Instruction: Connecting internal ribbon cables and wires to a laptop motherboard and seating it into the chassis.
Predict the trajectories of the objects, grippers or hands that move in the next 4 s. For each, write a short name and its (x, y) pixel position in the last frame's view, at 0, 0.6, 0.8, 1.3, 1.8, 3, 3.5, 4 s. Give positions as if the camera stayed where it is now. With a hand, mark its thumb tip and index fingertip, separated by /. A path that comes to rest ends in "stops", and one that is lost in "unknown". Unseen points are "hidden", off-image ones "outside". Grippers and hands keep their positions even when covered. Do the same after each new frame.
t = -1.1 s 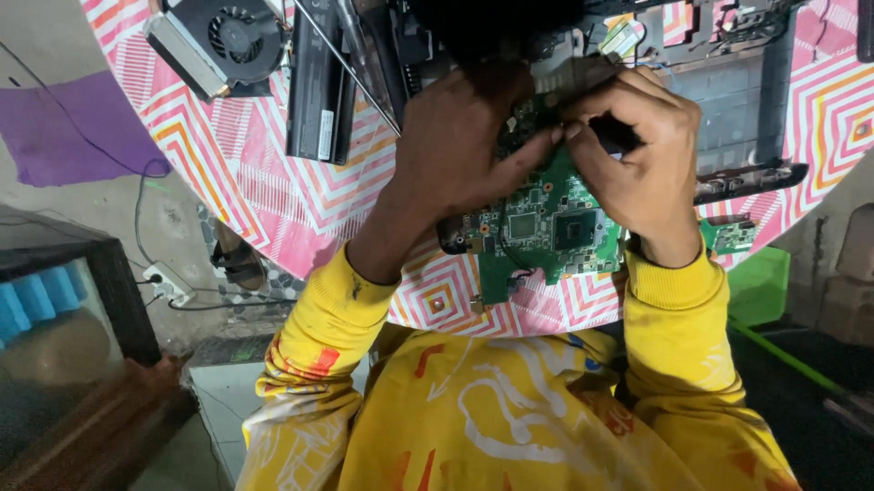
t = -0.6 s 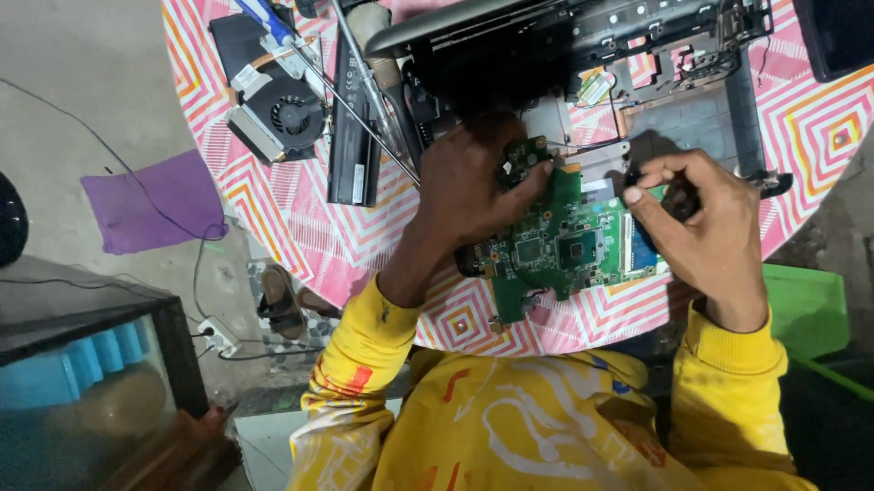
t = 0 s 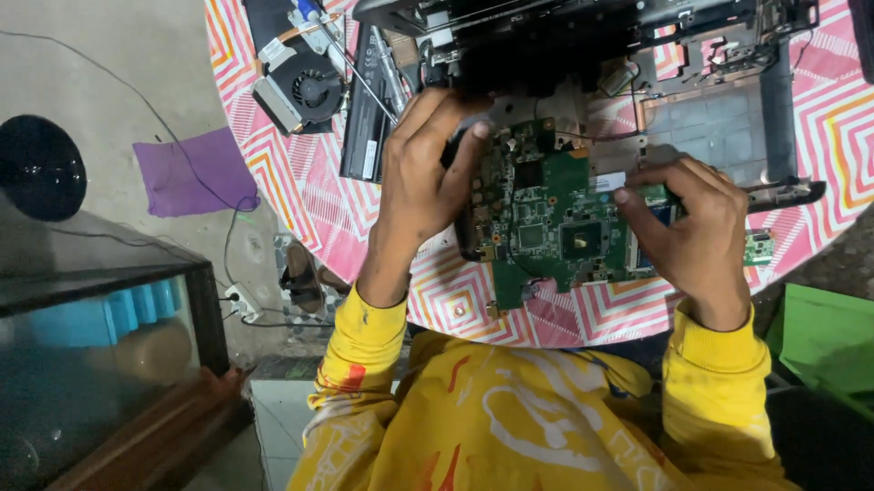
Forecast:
green laptop motherboard: (563, 217) (560, 214) (559, 211) (553, 219) (542, 225) (540, 225) (546, 226) (575, 223)
left hand: (484, 131)/(484, 116) (477, 171)/(473, 129) (477, 171)/(470, 130) (463, 176)/(456, 136) (476, 182)/(463, 141) (471, 179)/(476, 144) (483, 179)/(487, 151) (496, 235)/(495, 199)
right hand: (621, 198)/(634, 187) (623, 196)/(634, 183) (630, 192)/(633, 179) (649, 188)/(642, 175) (625, 208)/(627, 192) (610, 219)/(620, 196) (615, 245)/(618, 204) (659, 255)/(666, 211)

